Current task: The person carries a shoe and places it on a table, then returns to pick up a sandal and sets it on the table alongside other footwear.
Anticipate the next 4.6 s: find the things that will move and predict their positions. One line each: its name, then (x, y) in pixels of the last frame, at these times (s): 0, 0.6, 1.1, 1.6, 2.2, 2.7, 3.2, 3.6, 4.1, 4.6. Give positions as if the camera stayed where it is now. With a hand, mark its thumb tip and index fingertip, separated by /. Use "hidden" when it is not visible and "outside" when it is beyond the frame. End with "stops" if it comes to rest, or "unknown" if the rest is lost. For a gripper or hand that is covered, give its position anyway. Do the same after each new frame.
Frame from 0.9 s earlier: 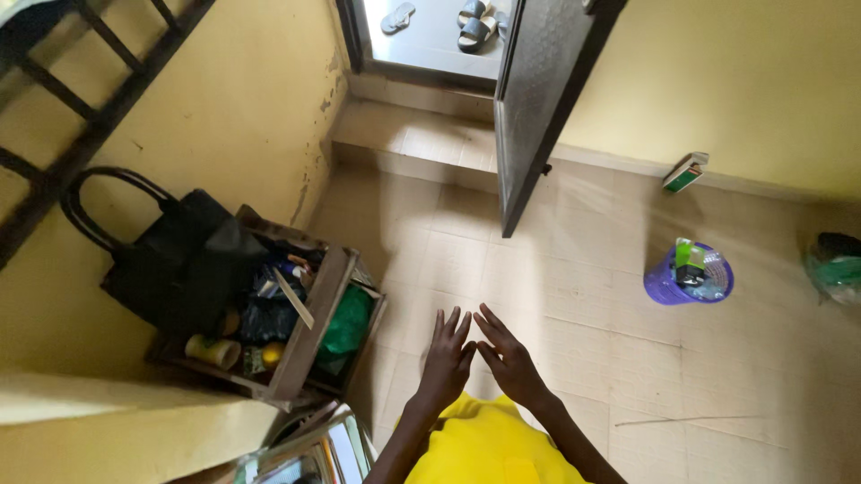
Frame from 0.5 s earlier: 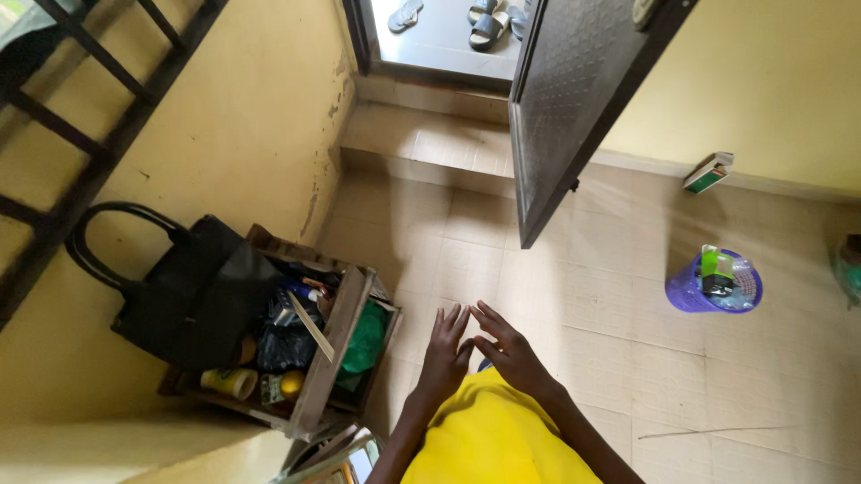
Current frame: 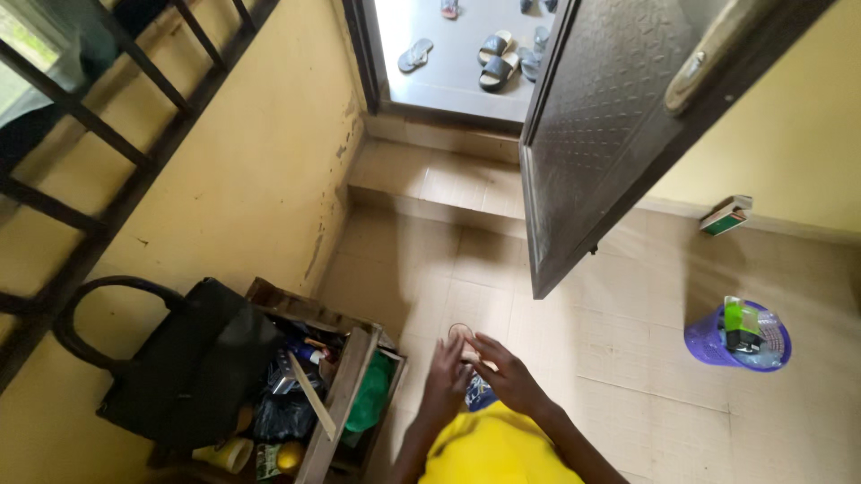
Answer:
left hand: (473, 368)/(463, 336) (487, 233)/(483, 206) (487, 194)/(484, 170) (477, 126)/(474, 102) (463, 89)/(464, 67) (472, 25)/(472, 7) outside outside outside outside
right hand: (474, 362)/(467, 336) (490, 230)/(486, 208) (489, 197)/(487, 176) (477, 127)/(478, 108) (465, 84)/(466, 64) (475, 23)/(475, 6) outside outside outside outside

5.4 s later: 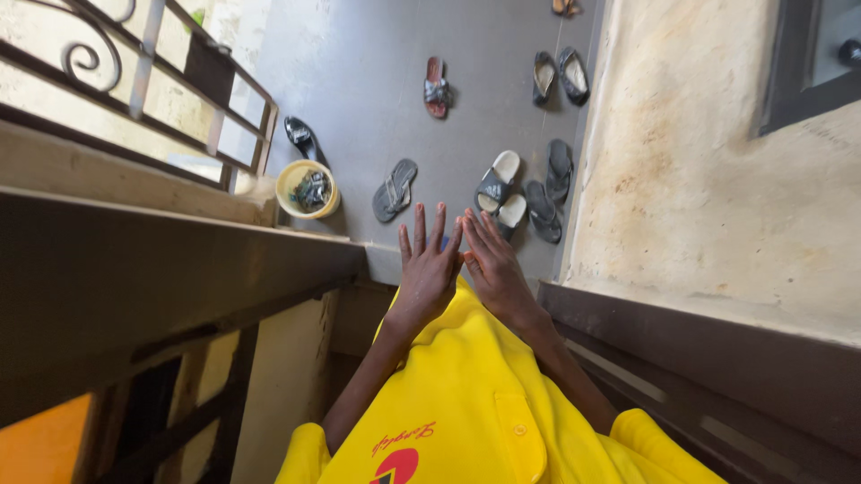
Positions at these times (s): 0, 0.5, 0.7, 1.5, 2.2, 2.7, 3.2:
left hand: (462, 256)/(457, 220) (476, 265)/(477, 229) (470, 238)/(471, 202) (473, 160)/(476, 109) outside outside (437, 75)/(435, 72)
right hand: (465, 256)/(466, 219) (481, 263)/(486, 227) (471, 237)/(476, 199) (479, 157)/(483, 109) outside outside (455, 89)/(458, 94)

